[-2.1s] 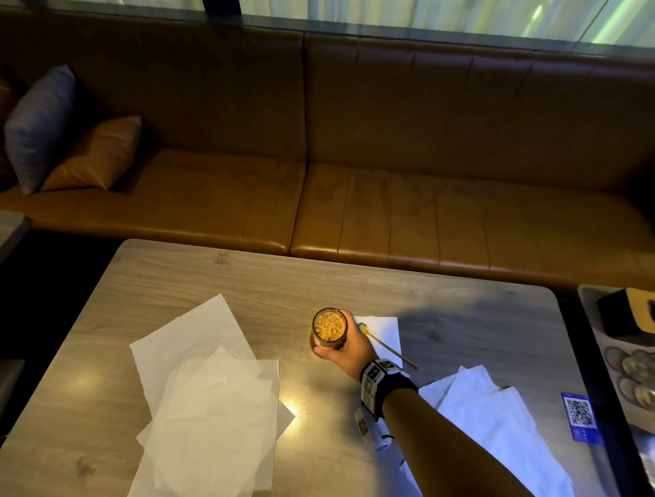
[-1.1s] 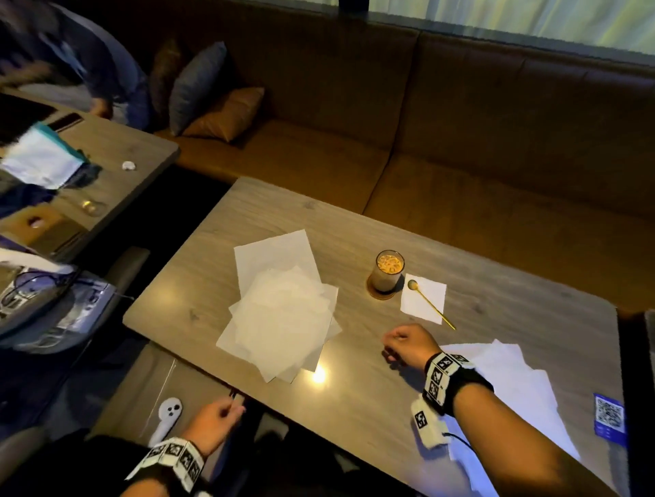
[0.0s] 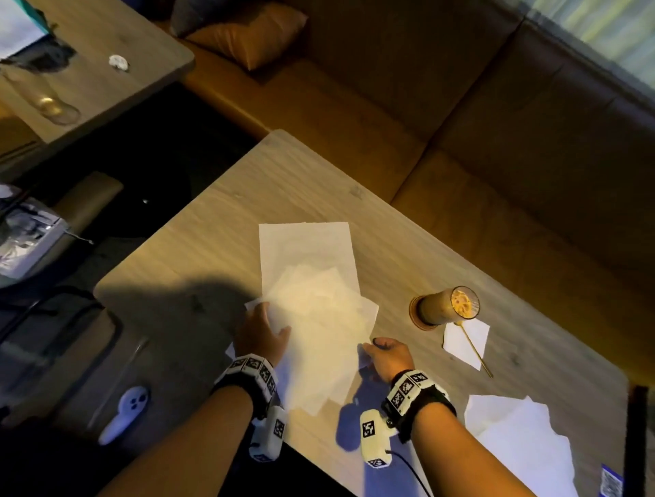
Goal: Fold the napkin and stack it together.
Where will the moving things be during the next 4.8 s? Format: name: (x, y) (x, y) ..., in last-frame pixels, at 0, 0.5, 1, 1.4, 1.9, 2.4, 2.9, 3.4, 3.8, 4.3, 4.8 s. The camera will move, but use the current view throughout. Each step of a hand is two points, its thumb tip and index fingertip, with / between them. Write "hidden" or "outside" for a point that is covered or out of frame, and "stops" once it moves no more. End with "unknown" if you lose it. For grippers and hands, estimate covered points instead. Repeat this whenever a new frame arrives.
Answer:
white paper napkin: (317, 336) (317, 335) (324, 340) (325, 339) (356, 336) (379, 362) (395, 366) (388, 368) (376, 373) (340, 386) (314, 364)
left hand: (288, 328)/(270, 307) (297, 316)/(285, 320) (294, 325)/(293, 328) (311, 320)/(321, 313) (374, 375)/(379, 350) (367, 350)/(353, 330) (362, 344)/(365, 355) (339, 342)/(349, 334) (353, 348)/(351, 318) (343, 351)/(360, 321) (327, 343)/(351, 311)
right hand: (360, 343)/(370, 344) (364, 349)/(365, 358) (365, 358)/(363, 364) (360, 332)/(340, 349) (353, 321)/(334, 332) (385, 336)/(371, 327) (396, 352)/(383, 339) (422, 357)/(407, 336) (412, 342)/(425, 318) (351, 371)/(354, 354) (336, 355)/(333, 325)

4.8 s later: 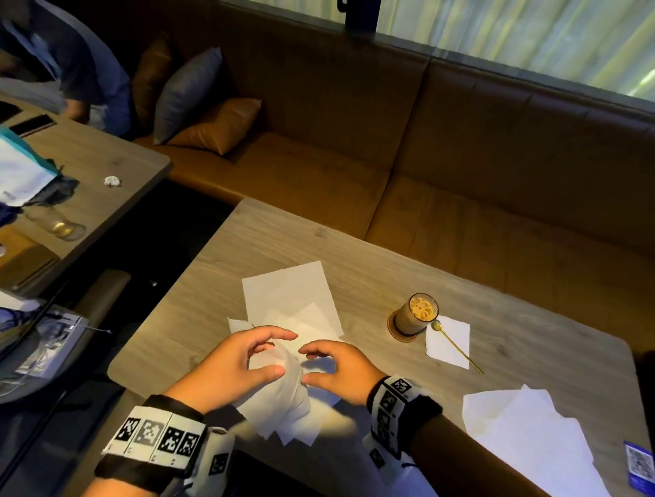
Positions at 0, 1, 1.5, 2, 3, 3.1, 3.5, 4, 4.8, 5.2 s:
white paper napkin: (278, 389) hidden hidden hidden hidden hidden (318, 445) (371, 400) (369, 419) (491, 492)
left hand: (282, 368)/(296, 337) (293, 345)/(288, 341) (307, 314)/(300, 307) (313, 360)/(332, 356) (315, 400)/(330, 377) (316, 392)/(324, 375) (343, 404)/(342, 400) (337, 383)/(336, 373) (293, 384)/(283, 368) (297, 390)/(290, 384)
right hand: (301, 378)/(298, 354) (315, 361)/(314, 362) (313, 376)/(312, 376) (321, 374)/(317, 369) (331, 378)/(327, 376) (337, 385)/(334, 380) (366, 401)/(363, 400) (406, 393)/(407, 393) (426, 404)/(426, 415) (370, 373)/(364, 376)

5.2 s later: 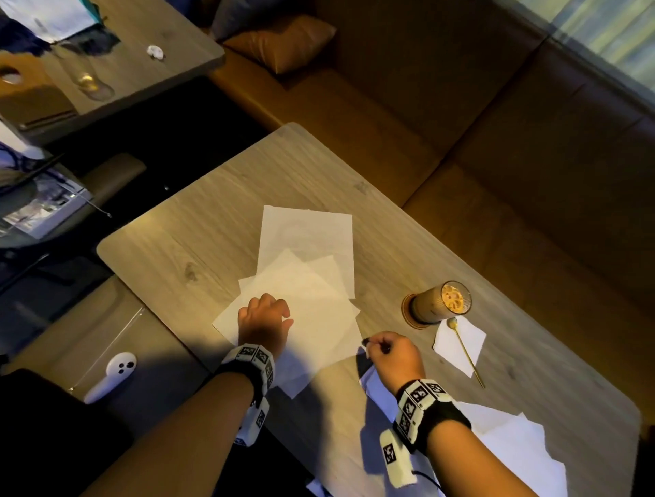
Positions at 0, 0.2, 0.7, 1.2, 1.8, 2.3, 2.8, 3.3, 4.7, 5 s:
white paper napkin: (299, 313) (299, 313) (300, 313) (294, 331) (310, 323) (350, 327) (389, 334) (364, 336) (345, 367) (353, 344)
left hand: (288, 336)/(284, 326) (285, 332)/(282, 328) (285, 314)/(285, 315) (298, 298)/(295, 301) (299, 287)/(300, 291) (297, 283)/(305, 297) (334, 314)/(332, 302) (316, 306)/(323, 261) (290, 310)/(298, 313) (311, 278)/(321, 281)
right hand: (372, 344)/(365, 345) (363, 343)/(354, 344) (357, 341)/(349, 339) (315, 325)/(320, 293) (328, 312)/(320, 313) (370, 299)/(364, 293) (412, 296)/(406, 291) (410, 323)/(402, 308) (386, 371)/(381, 363) (397, 341)/(387, 341)

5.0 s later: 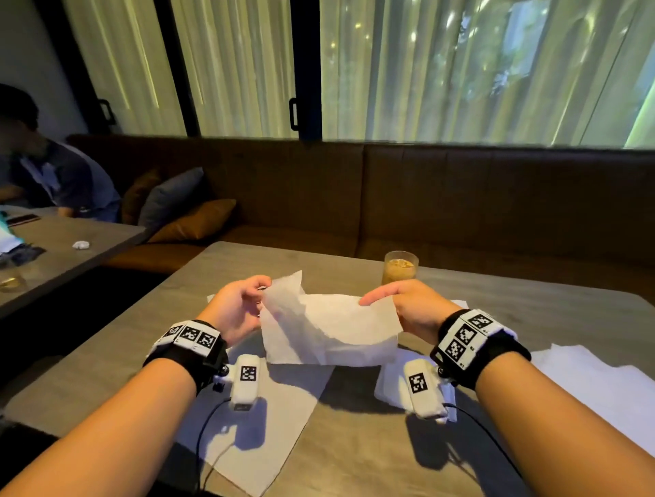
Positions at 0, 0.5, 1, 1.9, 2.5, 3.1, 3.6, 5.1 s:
white paper napkin: (330, 326) (296, 417) (303, 409) (328, 379) (367, 401) (434, 411) (370, 417) (370, 417)
white paper napkin: (264, 410) (264, 410) (264, 410) (264, 410) (264, 410) (264, 410) (264, 410) (262, 433)
left hand: (263, 298)/(272, 291) (324, 346)/(318, 347) (326, 316)/(321, 322) (312, 305)/(331, 308) (355, 340)/(355, 336) (386, 364)/(389, 349) (362, 351)/(352, 332) (282, 359)/(274, 354)
right hand: (371, 307)/(362, 311) (386, 324)/(355, 326) (351, 312)/(334, 286) (353, 320)/(352, 323) (392, 341)/(395, 340) (438, 370)/(453, 369) (433, 346)/(445, 341) (314, 386)/(320, 357)

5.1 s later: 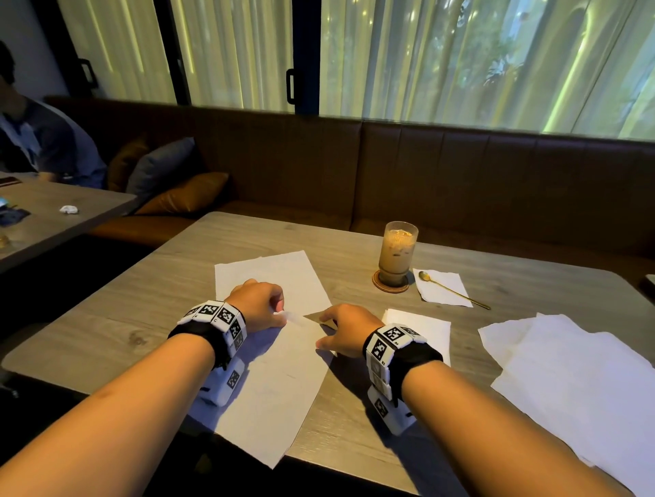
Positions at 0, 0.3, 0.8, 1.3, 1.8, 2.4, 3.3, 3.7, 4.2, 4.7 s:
white paper napkin: (268, 381) (274, 371) (289, 352) (300, 344) (304, 337) (303, 326) (327, 340) (318, 331) (298, 314) (296, 302)
left hand: (284, 319)/(277, 314) (291, 301)/(284, 299) (298, 282)/(290, 281) (268, 278)/(267, 284) (271, 279)/(270, 290) (268, 280)/(271, 280) (311, 321)/(312, 321) (299, 310)/(302, 310) (292, 282)/(293, 289) (301, 263)/(300, 270)
right hand: (316, 343)/(321, 318) (316, 330)/(325, 304) (324, 294)/(327, 307) (332, 287)/(329, 297) (341, 272)/(343, 287) (333, 306)/(336, 299) (349, 297)/(345, 296) (385, 266)/(363, 253) (319, 267)/(323, 271) (300, 290)/(304, 303)

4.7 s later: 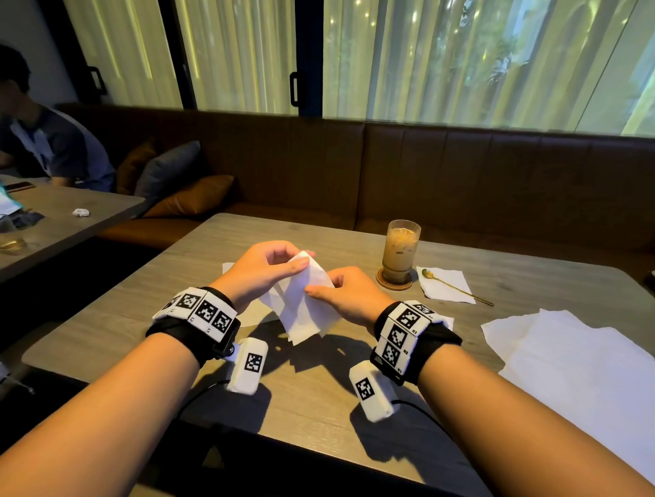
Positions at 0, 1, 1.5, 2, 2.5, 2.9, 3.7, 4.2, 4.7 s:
white paper napkin: (302, 297) (355, 304) (399, 308) (420, 337) (412, 337) (369, 333) (342, 337) stops
white paper napkin: (229, 268) (229, 268) (229, 268) (229, 268) (229, 268) (229, 268) (229, 268) (229, 268) (274, 296)
left hand: (306, 260)/(305, 267) (337, 266)/(346, 289) (382, 288)/(381, 295) (407, 323)/(389, 310) (395, 334)/(385, 315) (348, 329)/(345, 308) (270, 301)/(260, 281) (273, 300)/(264, 286) (254, 292)/(249, 296)
right hand: (306, 287)/(310, 299) (359, 293)/(360, 300) (409, 306)/(414, 306) (443, 336)/(457, 338) (413, 343)/(432, 336) (382, 329)/(399, 332) (376, 312)/(389, 318) (362, 305)/(374, 314) (364, 296)/(373, 308)

